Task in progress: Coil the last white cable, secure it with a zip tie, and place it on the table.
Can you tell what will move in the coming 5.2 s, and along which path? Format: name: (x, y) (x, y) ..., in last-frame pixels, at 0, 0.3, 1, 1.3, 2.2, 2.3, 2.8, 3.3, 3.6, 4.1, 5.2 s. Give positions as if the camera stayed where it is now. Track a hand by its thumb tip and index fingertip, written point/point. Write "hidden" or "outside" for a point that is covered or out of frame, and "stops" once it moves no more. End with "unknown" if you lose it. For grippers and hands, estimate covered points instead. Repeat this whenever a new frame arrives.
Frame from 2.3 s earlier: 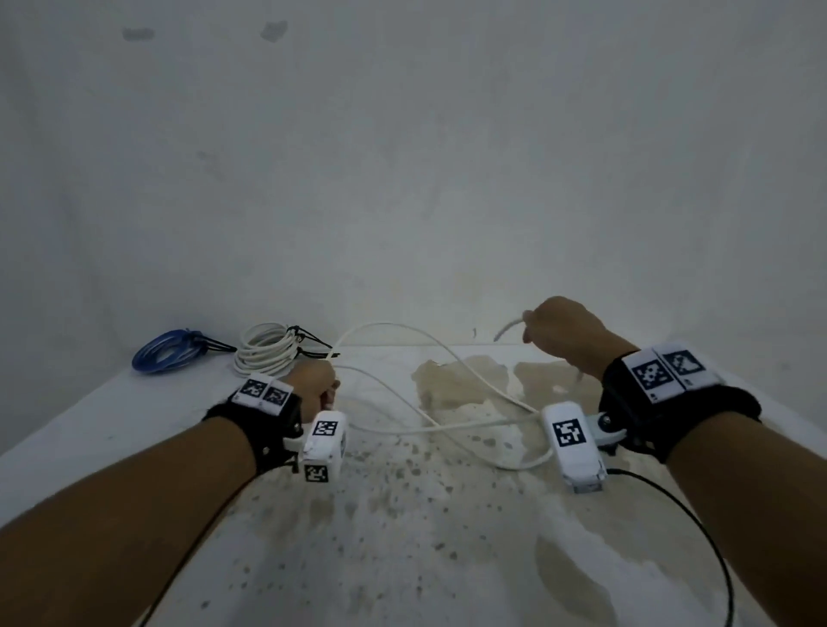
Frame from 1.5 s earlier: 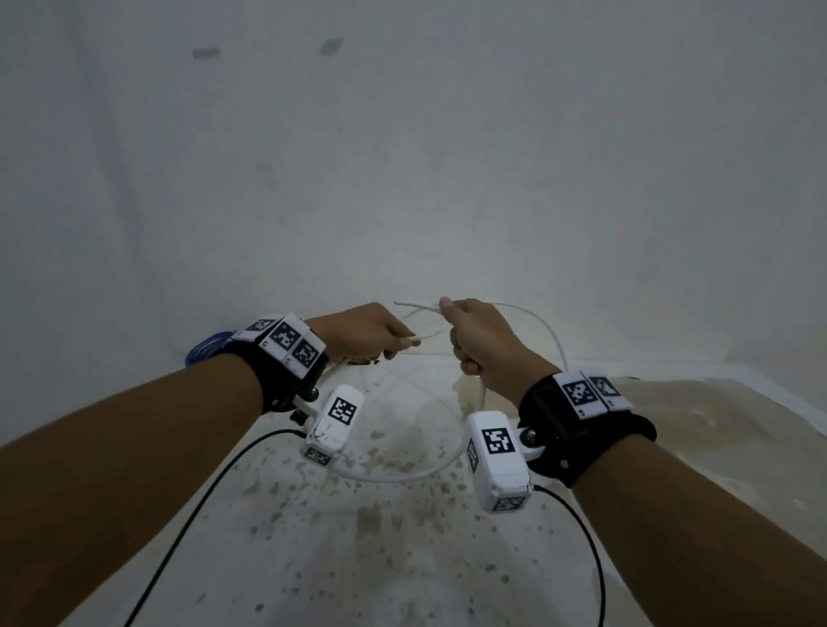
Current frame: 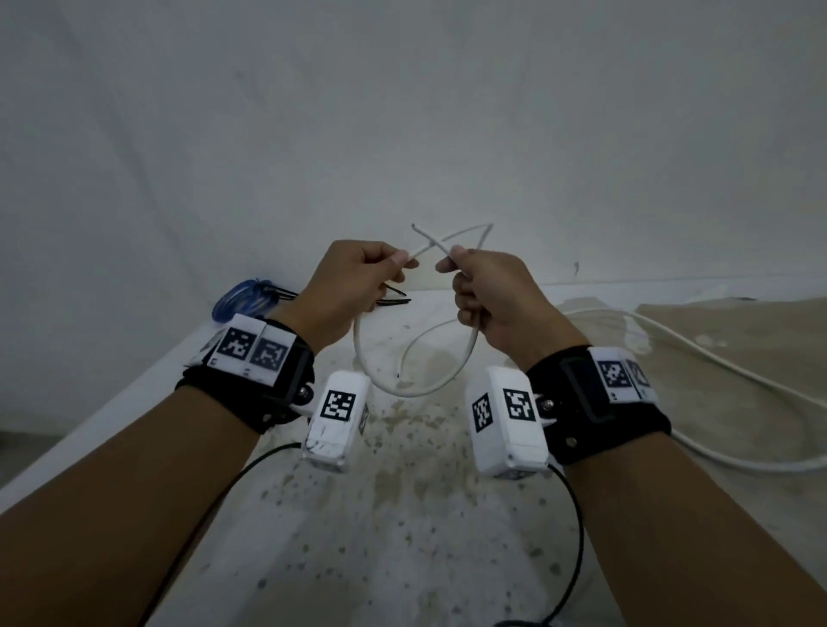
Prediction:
white cable: (424, 336) (447, 325) (434, 320) (440, 302) (439, 311) (439, 311) (442, 315) (443, 313) (437, 314) (435, 313) (456, 279)
left hand: (400, 254)/(411, 267) (439, 238)/(448, 252) (431, 248)/(445, 253) (420, 246)/(441, 250) (442, 226)/(444, 257) (442, 228)/(441, 263) (440, 231)/(450, 254) (442, 230)/(451, 252) (442, 229)/(450, 252) (444, 236)/(451, 257) (424, 194)/(445, 211)
right hand: (457, 251)/(441, 270) (477, 241)/(460, 253) (455, 248)/(442, 257) (479, 232)/(461, 244) (460, 244)/(446, 262) (459, 246)/(445, 266) (463, 239)/(465, 264) (469, 235)/(465, 262) (469, 238)/(467, 265) (472, 243)/(471, 271) (468, 184)/(456, 224)

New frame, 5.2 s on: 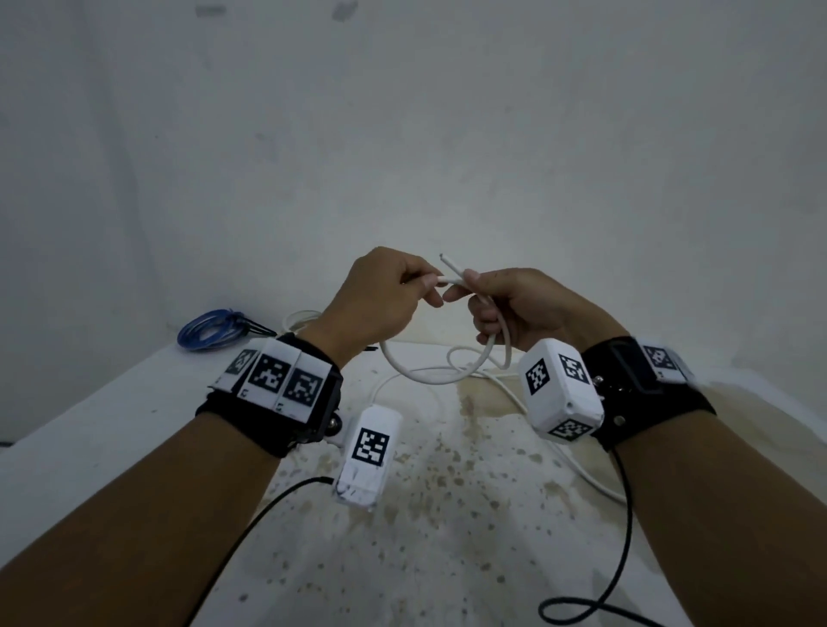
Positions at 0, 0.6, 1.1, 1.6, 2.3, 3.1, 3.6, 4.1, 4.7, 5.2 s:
white cable: (446, 339) (473, 244) (550, 285) (487, 300) (454, 320) (456, 294) (442, 303) (427, 323) (431, 308) (422, 310)
left hand: (430, 274)/(444, 289) (468, 318)/(547, 357) (519, 294)/(529, 284) (461, 291)/(469, 281) (429, 279)/(450, 278) (415, 300)/(421, 290) (408, 267)/(425, 269) (407, 262)/(426, 259) (407, 257)/(426, 267) (417, 249)/(435, 262)
right hand: (462, 272)/(451, 299) (519, 195)/(506, 215) (633, 236)/(613, 253) (551, 265)/(539, 281) (493, 294)/(488, 315) (508, 275)/(492, 292) (478, 295)/(469, 313) (461, 301)/(455, 322) (475, 294)/(466, 313) (455, 294)/(444, 308)

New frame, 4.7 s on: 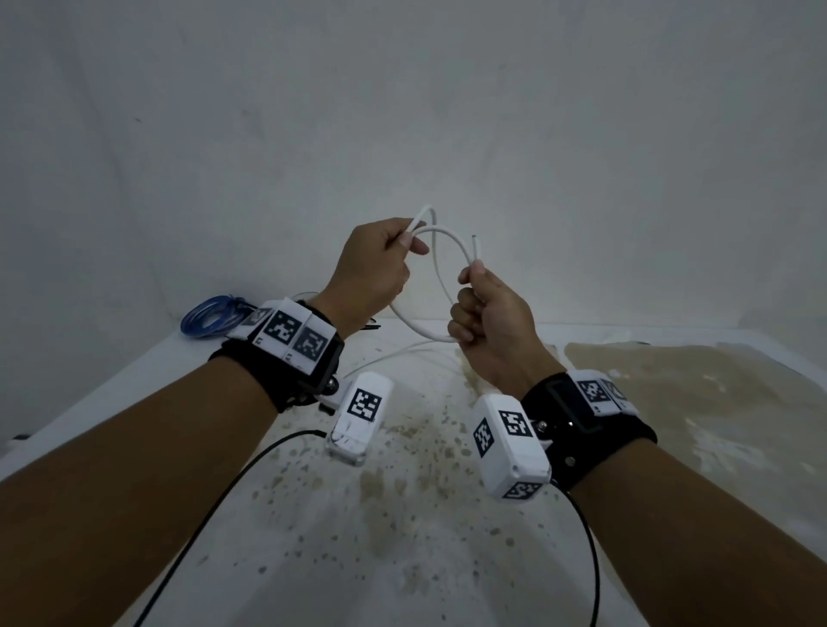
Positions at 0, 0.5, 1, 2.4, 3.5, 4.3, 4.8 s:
white cable: (430, 282) (420, 285) (429, 289) (421, 285) (498, 243) (492, 265) (468, 281)
left hand: (403, 231)/(423, 240) (413, 222)/(432, 235) (421, 235)/(445, 236) (437, 204)/(428, 235) (464, 296)/(483, 279) (441, 252)/(460, 270) (438, 240)/(451, 251)
right hand: (474, 266)/(465, 285) (453, 266)/(443, 281) (467, 263)/(456, 279) (462, 238)/(459, 266) (547, 212)/(534, 233) (540, 237)/(533, 255) (505, 256)/(509, 274)

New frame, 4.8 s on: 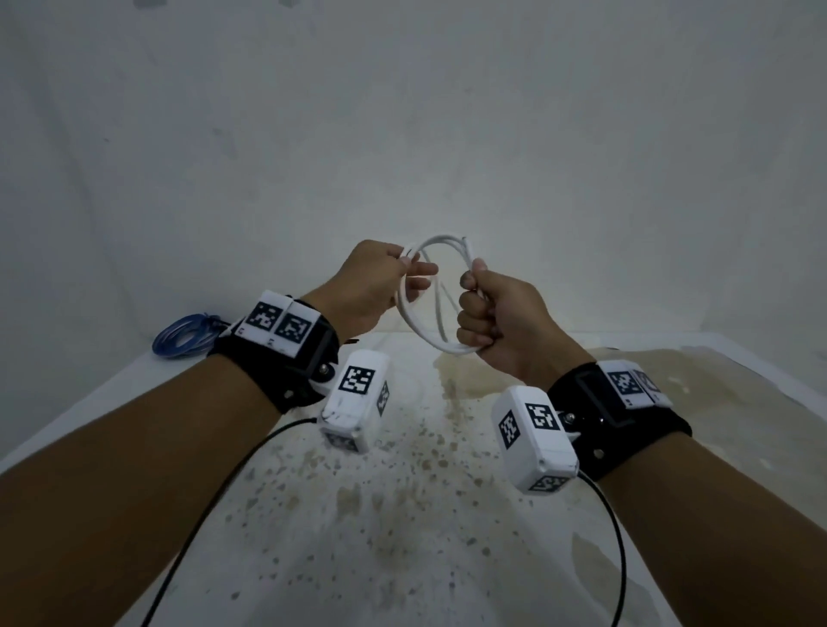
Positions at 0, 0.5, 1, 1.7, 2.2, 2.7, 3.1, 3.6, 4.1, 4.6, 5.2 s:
white cable: (438, 295) (421, 303) (414, 310) (396, 275) (413, 296) (418, 305) (459, 253) (452, 274) (445, 274) (420, 295) (404, 309)
left hand: (407, 255)/(421, 266) (414, 228)/(427, 247) (455, 244)/(443, 269) (410, 199)/(408, 221) (433, 223)/(425, 253) (429, 233)/(421, 253) (419, 297)/(450, 326) (413, 313)/(434, 312) (393, 266)/(417, 300) (375, 248)/(396, 283) (371, 247)/(369, 241)
right hand: (472, 270)/(476, 287) (464, 260)/(467, 287) (451, 263)/(454, 294) (522, 382)/(524, 393) (434, 235)/(430, 283) (438, 248)/(444, 275) (508, 222)/(491, 244) (499, 246)/(488, 264) (499, 251)/(483, 268) (456, 271)/(453, 290) (439, 276)/(440, 300)

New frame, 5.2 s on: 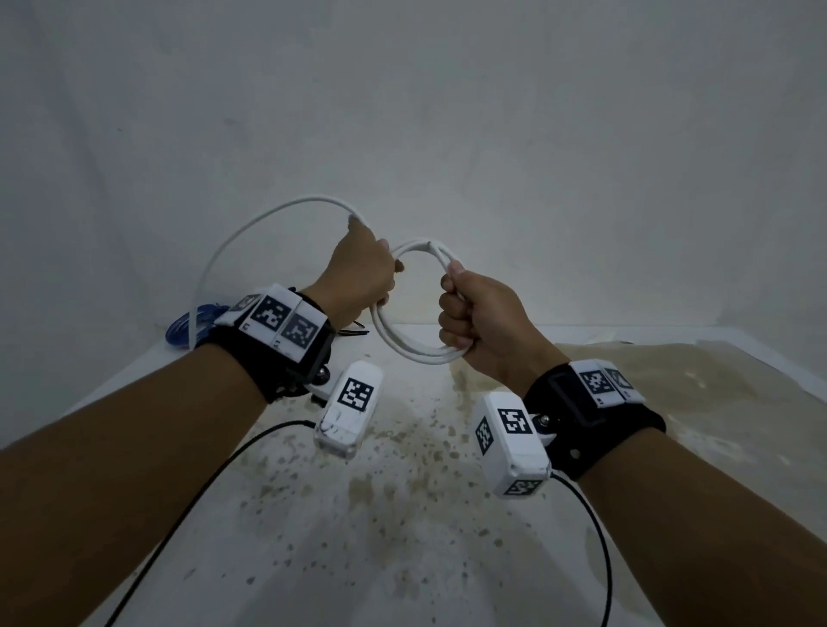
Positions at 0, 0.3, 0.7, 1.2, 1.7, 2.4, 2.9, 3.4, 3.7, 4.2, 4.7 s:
white cable: (417, 300) (412, 313) (410, 326) (406, 330) (408, 329) (417, 315) (404, 300) (425, 309) (462, 261) (456, 268) (439, 280)
left hand: (384, 236)/(382, 231) (413, 243)/(409, 277) (403, 258)/(415, 291) (414, 268)/(419, 290) (425, 255)/(428, 283) (412, 226)/(417, 252) (396, 215)/(398, 249) (424, 217)/(429, 241) (448, 243)/(424, 287) (399, 287)/(416, 292) (386, 241)/(406, 245)
right hand: (453, 266)/(454, 290) (445, 278)/(448, 301) (441, 286)/(446, 311) (437, 296)/(441, 318) (437, 288)/(449, 312) (454, 285)/(433, 285) (459, 299)/(459, 309) (441, 245)/(455, 283) (503, 225)/(495, 255) (507, 242)/(493, 274) (479, 253)/(469, 285)

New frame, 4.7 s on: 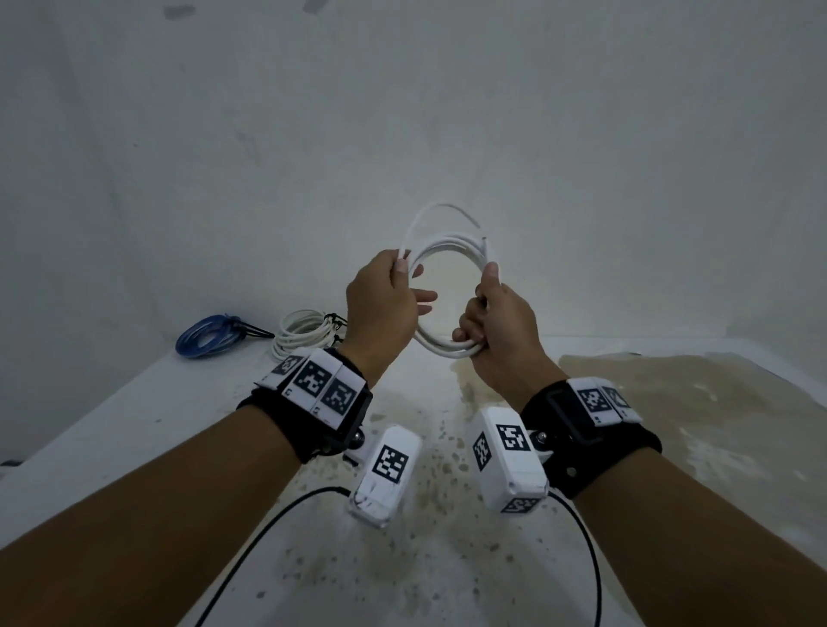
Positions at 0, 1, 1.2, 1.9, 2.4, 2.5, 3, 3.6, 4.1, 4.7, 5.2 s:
white cable: (448, 292) (422, 325) (424, 319) (454, 349) (529, 387) (552, 398) (693, 472) (653, 463) (636, 461) (549, 444) (481, 436)
black zip tie: hidden hidden hidden hidden outside outside outside outside outside (604, 421) (485, 426)
left hand: (397, 255)/(416, 258) (440, 246)/(445, 270) (434, 239)/(444, 263) (461, 291)/(456, 303) (537, 317)/(531, 338) (558, 327)/(556, 349) (709, 389)/(696, 414) (665, 381)/(652, 408) (646, 378)/(630, 402) (568, 367)/(557, 388) (487, 358)/(471, 393)
right hand: (489, 266)/(478, 297) (463, 252)/(439, 304) (478, 264)/(431, 286) (481, 293)/(465, 322) (558, 326)/(529, 352) (581, 338)/(549, 358) outside outside outside (594, 372)/(593, 383) (485, 346)/(495, 361)

